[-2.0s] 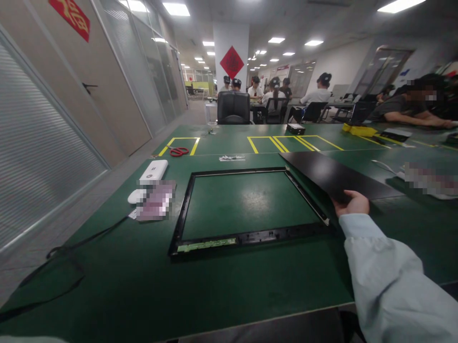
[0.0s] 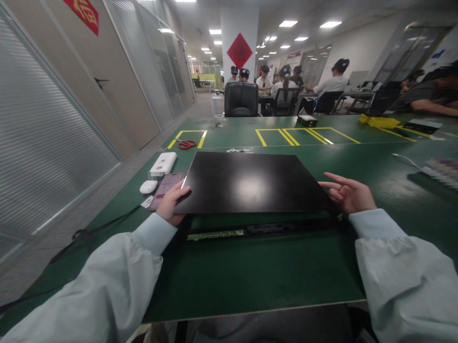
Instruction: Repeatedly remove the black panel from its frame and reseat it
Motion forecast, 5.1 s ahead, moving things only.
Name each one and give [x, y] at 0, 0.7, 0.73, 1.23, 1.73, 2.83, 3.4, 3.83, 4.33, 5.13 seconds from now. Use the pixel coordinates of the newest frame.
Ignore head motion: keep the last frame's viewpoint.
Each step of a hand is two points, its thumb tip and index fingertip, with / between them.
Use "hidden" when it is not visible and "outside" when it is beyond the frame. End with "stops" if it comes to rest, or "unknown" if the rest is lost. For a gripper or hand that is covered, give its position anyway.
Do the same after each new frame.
black flat panel: [252, 181] [252, 185] [252, 184] [254, 186] [254, 186] [254, 186] [255, 187] [254, 185] [254, 187] [258, 191]
left hand: [193, 188]/[196, 178] [198, 191]/[191, 184] [198, 191]/[191, 184] [200, 192]/[193, 185] [202, 193]/[195, 185] [203, 195]/[195, 186] [203, 194]/[195, 185] [200, 191]/[194, 185] [197, 193]/[196, 186] [203, 204]/[200, 197]
right hand: [331, 181]/[325, 175] [327, 181]/[321, 181] [327, 181]/[321, 181] [328, 181]/[323, 182] [327, 181]/[323, 182] [321, 186]/[317, 186] stops

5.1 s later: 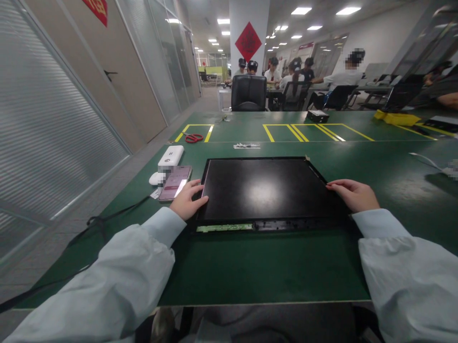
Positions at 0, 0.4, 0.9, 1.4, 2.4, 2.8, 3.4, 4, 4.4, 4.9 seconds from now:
left hand: [210, 197]/[207, 191] [210, 199]/[207, 192] [210, 199]/[206, 192] [208, 199]/[205, 191] [209, 197]/[208, 185] [210, 197]/[208, 184] [208, 195]/[210, 189] [210, 197]/[208, 182] [208, 190]/[204, 169] [208, 190]/[204, 171]
right hand: [329, 186]/[328, 186] [330, 186]/[328, 187] [330, 187]/[328, 187] [330, 186]/[328, 188] [332, 185]/[328, 186] [323, 191]/[319, 183] [324, 193]/[317, 189] [322, 191]/[324, 190] unknown

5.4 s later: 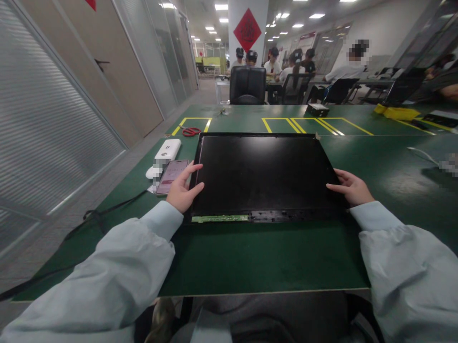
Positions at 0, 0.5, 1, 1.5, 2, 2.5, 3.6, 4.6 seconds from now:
left hand: [207, 184]/[202, 166] [207, 186]/[203, 167] [207, 187]/[205, 171] [206, 187]/[203, 173] [206, 188]/[204, 173] [201, 181]/[197, 170] [201, 176]/[202, 170] [204, 180]/[203, 164]
right hand: [324, 185]/[330, 172] [324, 185]/[331, 172] [321, 187]/[324, 175] [323, 185]/[326, 173] [324, 183]/[325, 173] [323, 185]/[323, 174] [320, 186]/[319, 176] [321, 181]/[320, 176]

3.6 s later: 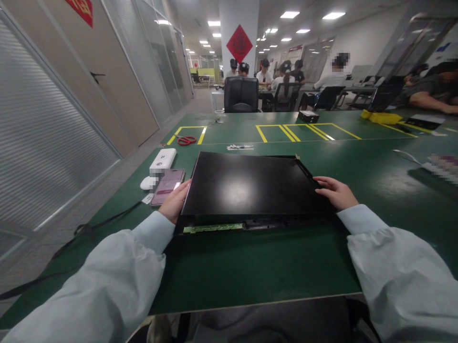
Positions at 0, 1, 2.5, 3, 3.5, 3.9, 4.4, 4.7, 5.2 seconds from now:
black flat panel: [253, 183] [255, 180] [288, 169] [312, 168] [338, 166] [358, 165] [353, 165] [341, 160] [276, 166]
left hand: [197, 185]/[197, 179] [200, 189]/[199, 173] [204, 193]/[205, 187] [206, 200]/[206, 191] [208, 201]/[206, 193] [208, 201]/[206, 194] [205, 202]/[206, 194] [206, 200]/[205, 191] [180, 175]/[194, 173]
right hand: [313, 190]/[313, 180] [315, 186]/[313, 181] [344, 177]/[348, 173] unknown

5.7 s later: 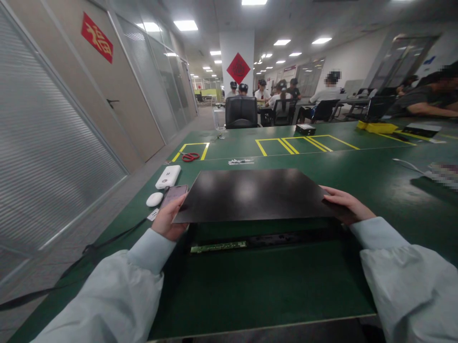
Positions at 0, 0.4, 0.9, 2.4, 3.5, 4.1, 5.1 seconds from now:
black flat panel: [253, 194] [247, 194] [249, 199] [255, 201] stops
left hand: [188, 199]/[194, 190] [187, 201]/[189, 184] [192, 205]/[193, 188] [204, 208]/[203, 192] [200, 207]/[200, 197] stops
right hand: [321, 197]/[312, 189] [322, 195]/[320, 183] [325, 191]/[321, 186] [325, 192]/[323, 190] [320, 198]/[316, 196] stops

